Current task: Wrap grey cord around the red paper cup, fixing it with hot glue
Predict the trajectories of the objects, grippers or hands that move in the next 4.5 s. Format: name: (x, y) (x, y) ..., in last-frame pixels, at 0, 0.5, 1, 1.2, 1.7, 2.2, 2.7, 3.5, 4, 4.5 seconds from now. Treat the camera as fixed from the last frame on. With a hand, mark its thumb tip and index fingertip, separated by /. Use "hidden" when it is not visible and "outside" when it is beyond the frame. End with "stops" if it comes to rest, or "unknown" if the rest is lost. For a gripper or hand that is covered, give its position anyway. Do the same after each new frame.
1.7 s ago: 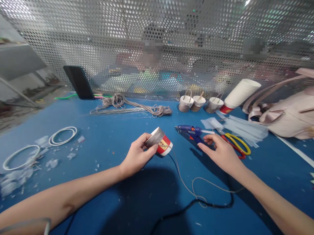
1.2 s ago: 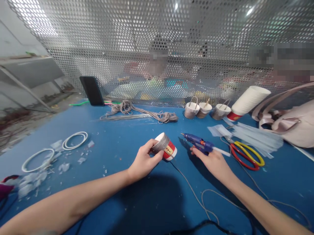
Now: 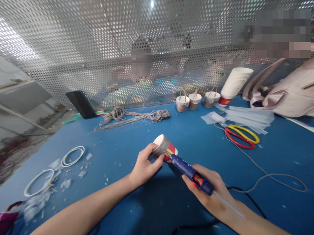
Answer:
blue hot glue gun: (190, 174) (190, 177) (194, 173) (195, 174) (196, 174) (198, 172) (200, 171) (199, 174) (191, 180) (203, 166)
left hand: (162, 155)/(162, 155) (162, 156)/(161, 156) (161, 157)/(160, 157) (161, 158)/(160, 158) (161, 158)/(161, 159) (161, 159)/(161, 159) stops
right hand: (187, 179)/(187, 180) (187, 181)/(187, 181) (188, 178)/(189, 181) (188, 178)/(192, 183) (189, 177)/(195, 185) (191, 175)/(197, 183) (193, 175)/(197, 185) (193, 176)/(198, 189) (187, 186)/(192, 191) (198, 169)/(197, 181)

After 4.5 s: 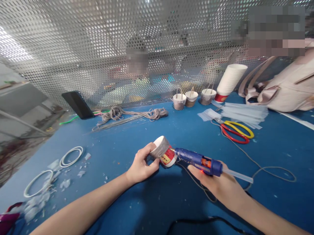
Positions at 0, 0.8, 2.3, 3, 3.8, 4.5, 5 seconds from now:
red paper cup partly wrapped in grey cord: (164, 151) (160, 147) (147, 130) (158, 153) stops
blue hot glue gun: (198, 161) (207, 153) (183, 130) stops
long strand of grey cord: (206, 193) (206, 193) (197, 191) (196, 186) stops
left hand: (159, 159)/(158, 158) (156, 151)/(153, 151) (148, 141)/(147, 145) (153, 155)/(155, 156) (158, 157)/(154, 163) (158, 157)/(152, 165) (158, 158)/(150, 166)
right hand: (193, 164)/(192, 176) (198, 156)/(196, 168) (157, 149)/(159, 147) (163, 147)/(164, 152) (166, 154)/(166, 158) (164, 154)/(164, 158) (165, 154)/(167, 160)

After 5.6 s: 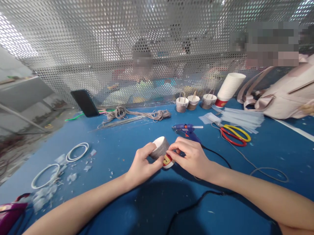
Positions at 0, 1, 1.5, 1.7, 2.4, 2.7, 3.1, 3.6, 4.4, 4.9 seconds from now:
left hand: (162, 155)/(156, 162) (156, 152)/(160, 156) (158, 154)/(162, 155) (162, 155)/(164, 155) (165, 156)/(162, 160) (165, 155)/(163, 158) (164, 156)/(163, 160) (162, 154)/(160, 159) (162, 156)/(157, 163) (163, 156)/(157, 162)

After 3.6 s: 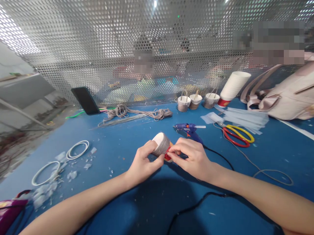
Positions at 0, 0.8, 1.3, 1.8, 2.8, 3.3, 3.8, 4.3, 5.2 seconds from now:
red paper cup partly wrapped in grey cord: (163, 146) (163, 147) (164, 149) (164, 149) (163, 137) (160, 136) (161, 138) (158, 135) (158, 137)
blue hot glue gun: (189, 129) (189, 129) (189, 129) (189, 129) (189, 129) (189, 129) (189, 129) (186, 129) (181, 151)
long strand of grey cord: (200, 180) (200, 181) (199, 181) (199, 181) (254, 175) (169, 155) (182, 181) stops
left hand: (162, 153)/(160, 159) (163, 155)/(157, 163) (164, 155)/(157, 161) (164, 155)/(156, 162) (160, 148)/(161, 147) (159, 147)/(160, 146) (159, 146)/(157, 150) (157, 143)/(157, 144) (158, 145)/(156, 149)
right hand: (169, 154)/(170, 156) (170, 152)/(171, 155) (169, 151)/(172, 155) (169, 149)/(172, 153) (172, 151)/(168, 152) (180, 167)/(168, 167) (209, 140)/(207, 136) (185, 133)/(187, 138) (180, 155)/(182, 156)

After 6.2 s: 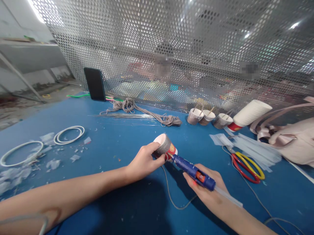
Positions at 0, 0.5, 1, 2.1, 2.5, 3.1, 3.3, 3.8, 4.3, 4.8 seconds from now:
blue hot glue gun: (193, 172) (192, 173) (191, 177) (192, 177) (193, 175) (200, 169) (199, 173) (202, 170) stops
right hand: (187, 174)/(188, 178) (186, 177)/(189, 180) (189, 180)/(188, 180) (190, 179)/(189, 180) (190, 178)/(191, 178) (192, 172)/(197, 180) (191, 175)/(197, 183) (192, 173)/(200, 182) stops

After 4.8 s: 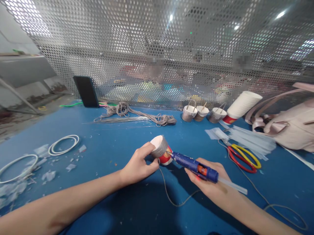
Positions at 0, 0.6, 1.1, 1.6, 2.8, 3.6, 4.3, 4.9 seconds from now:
red paper cup partly wrapped in grey cord: (161, 149) (162, 150) (162, 150) (162, 150) (162, 149) (162, 148) (161, 147) (168, 167)
blue hot glue gun: (194, 167) (195, 165) (193, 169) (194, 165) (190, 172) (182, 173) (191, 143) (196, 146)
long strand of grey cord: (183, 204) (183, 204) (183, 204) (183, 204) (183, 204) (183, 204) (183, 204) (244, 216)
left hand: (156, 159)/(157, 160) (156, 159)/(158, 160) (156, 159)/(158, 160) (156, 159)/(158, 160) (156, 159)/(157, 160) (157, 157)/(157, 159) (156, 154)/(154, 156) (166, 179)/(162, 185)
right hand: (187, 168)/(197, 178) (188, 167)/(198, 177) (187, 171)/(195, 180) (187, 166)/(199, 177) (187, 175)/(193, 183) (182, 178)/(186, 182) (191, 145)/(194, 143) (177, 181)/(179, 188)

